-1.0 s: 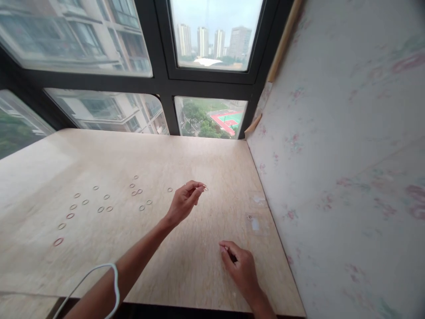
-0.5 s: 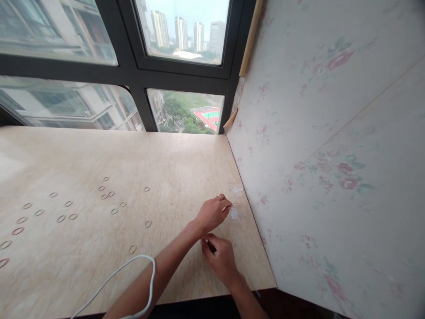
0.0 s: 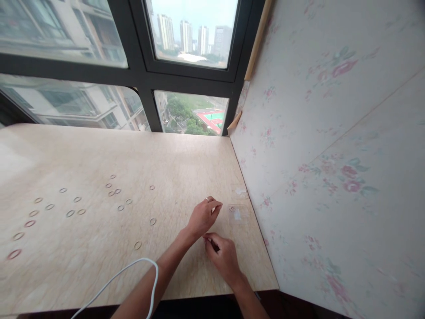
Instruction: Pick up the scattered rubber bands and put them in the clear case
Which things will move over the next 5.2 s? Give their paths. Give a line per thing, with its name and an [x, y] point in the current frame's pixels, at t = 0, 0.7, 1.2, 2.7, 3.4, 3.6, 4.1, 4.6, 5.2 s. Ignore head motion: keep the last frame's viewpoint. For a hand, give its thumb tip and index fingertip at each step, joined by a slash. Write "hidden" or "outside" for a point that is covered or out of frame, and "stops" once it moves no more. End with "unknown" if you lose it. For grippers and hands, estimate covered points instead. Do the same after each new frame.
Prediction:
reddish rubber band: [112, 176] [112, 176] [112, 176] [140, 193] [215, 214] [230, 210] hidden hidden hidden
left hand: [219, 207]/[223, 208] [171, 244]/[175, 242] [170, 251]/[167, 253] [167, 240]/[163, 247] [171, 239]/[166, 247] [173, 238]/[169, 245] [173, 236]/[170, 243] [167, 240]/[176, 236] [131, 225]/[138, 217]
right hand: [207, 241]/[202, 238] [191, 234]/[193, 232] [111, 194]/[114, 192] [137, 182]/[139, 185] [216, 212]/[216, 212] [232, 209]/[232, 209] [238, 209]/[236, 205] [199, 251]/[195, 248] [196, 261]/[193, 255]

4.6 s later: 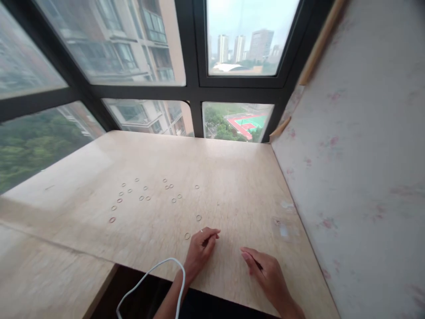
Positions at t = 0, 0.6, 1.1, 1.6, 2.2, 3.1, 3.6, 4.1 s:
brown rubber band: [167, 187] [167, 187] [167, 187] [163, 188] [191, 192] [278, 218] hidden hidden
left hand: [213, 236]/[221, 234] [185, 216]/[189, 210] [165, 190]/[167, 189] [164, 188]/[163, 192] [190, 190]/[189, 194] [275, 214]/[276, 219] [271, 215]/[275, 215] [229, 233]/[233, 233]
right hand: [245, 255]/[238, 251] [241, 264]/[236, 258] unknown

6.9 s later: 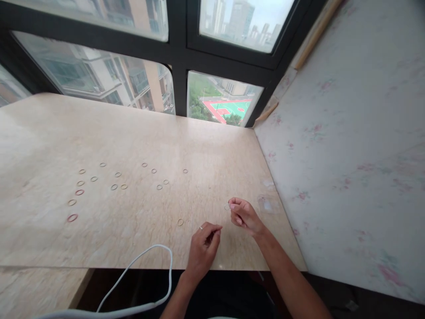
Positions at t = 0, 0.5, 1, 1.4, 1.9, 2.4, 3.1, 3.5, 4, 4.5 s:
dark green rubber band: [227, 206] [281, 204] hidden hidden hidden hidden hidden hidden hidden hidden
green rubber band: [159, 187] [159, 187] [159, 187] [159, 187] [159, 187] [156, 188] [188, 186] [240, 190] [272, 199] hidden
left hand: [218, 231]/[223, 229] [222, 230]/[224, 229] [221, 230]/[221, 229] [175, 203]/[175, 201] [156, 191]/[156, 190] [155, 190]/[154, 195] [188, 185]/[185, 189] [242, 185]/[237, 190] [272, 195]/[274, 199] [271, 192]/[272, 195]
right hand: [230, 204]/[230, 207] [280, 202]/[281, 205] [283, 203]/[280, 202] [249, 220]/[244, 219] [241, 228]/[235, 225] [240, 229]/[233, 226] [240, 227]/[234, 223] [241, 226]/[234, 222] [242, 226]/[239, 231] [241, 225]/[240, 233]

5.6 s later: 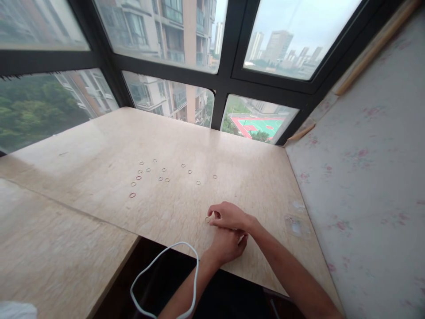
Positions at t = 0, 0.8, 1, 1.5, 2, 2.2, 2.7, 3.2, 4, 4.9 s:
yellow rubber band: [207, 220] [198, 182] [200, 184] [204, 191] stops
light green rubber band: [199, 183] [199, 183] [200, 184] [212, 186] [264, 206] [293, 218] [303, 221] hidden hidden hidden
left hand: [244, 236]/[246, 233] [241, 233]/[245, 233] [242, 232]/[245, 232] [241, 230]/[244, 231] [243, 227]/[243, 230] [243, 227]/[242, 229] [244, 226]/[242, 227] [244, 225]/[242, 227] [243, 225]/[244, 229] [159, 178]/[160, 180]
right hand: [212, 223]/[209, 219] [199, 183]/[199, 182] [199, 186]/[202, 184] [214, 190]/[213, 190] [264, 204]/[266, 205] [292, 215]/[293, 219] [309, 219]/[305, 221] [308, 220]/[302, 218] [255, 225]/[250, 227] [254, 229]/[251, 226]

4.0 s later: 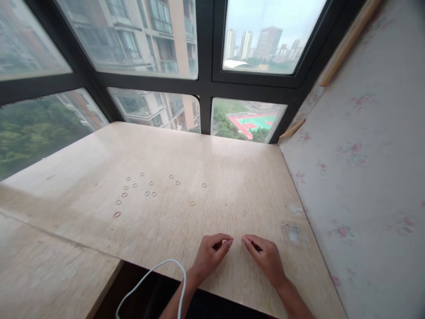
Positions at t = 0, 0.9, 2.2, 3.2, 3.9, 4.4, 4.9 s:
dark green rubber band: [147, 194] [147, 194] [203, 195] [302, 223] hidden hidden hidden
left hand: [230, 241]/[233, 243] [145, 194]/[147, 195] [204, 196]/[203, 192] [301, 224]/[305, 225] [242, 219]/[247, 218] [209, 228]/[214, 229] [205, 233]/[206, 235]
right hand: [245, 239]/[241, 239] [244, 243]/[243, 239] [246, 241]/[240, 238] [249, 244]/[246, 247] [247, 241]/[240, 241] [226, 223]/[223, 217] [154, 189]/[156, 185]

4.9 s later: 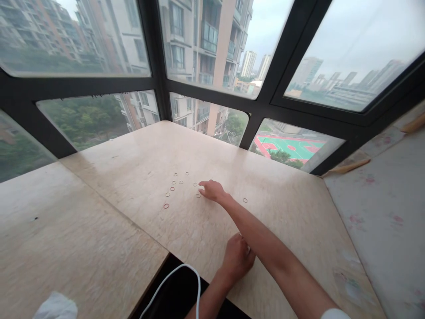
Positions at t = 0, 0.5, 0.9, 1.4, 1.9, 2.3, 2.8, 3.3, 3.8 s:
olive rubber band: [196, 184] [197, 185] [207, 188] [247, 205] [305, 235] [361, 278] [365, 281] hidden hidden
left hand: [251, 250]/[253, 253] [251, 248]/[250, 252] [250, 245]/[255, 248] [250, 240]/[256, 241] [254, 240]/[256, 240] [258, 242]/[257, 240] stops
right hand: [200, 190]/[201, 186] [197, 192]/[198, 186] [207, 185]/[207, 188] [251, 204]/[248, 209] [311, 239]/[303, 238] [372, 283]/[350, 277] [371, 283]/[361, 283] [371, 284]/[360, 280] [364, 290]/[352, 279]

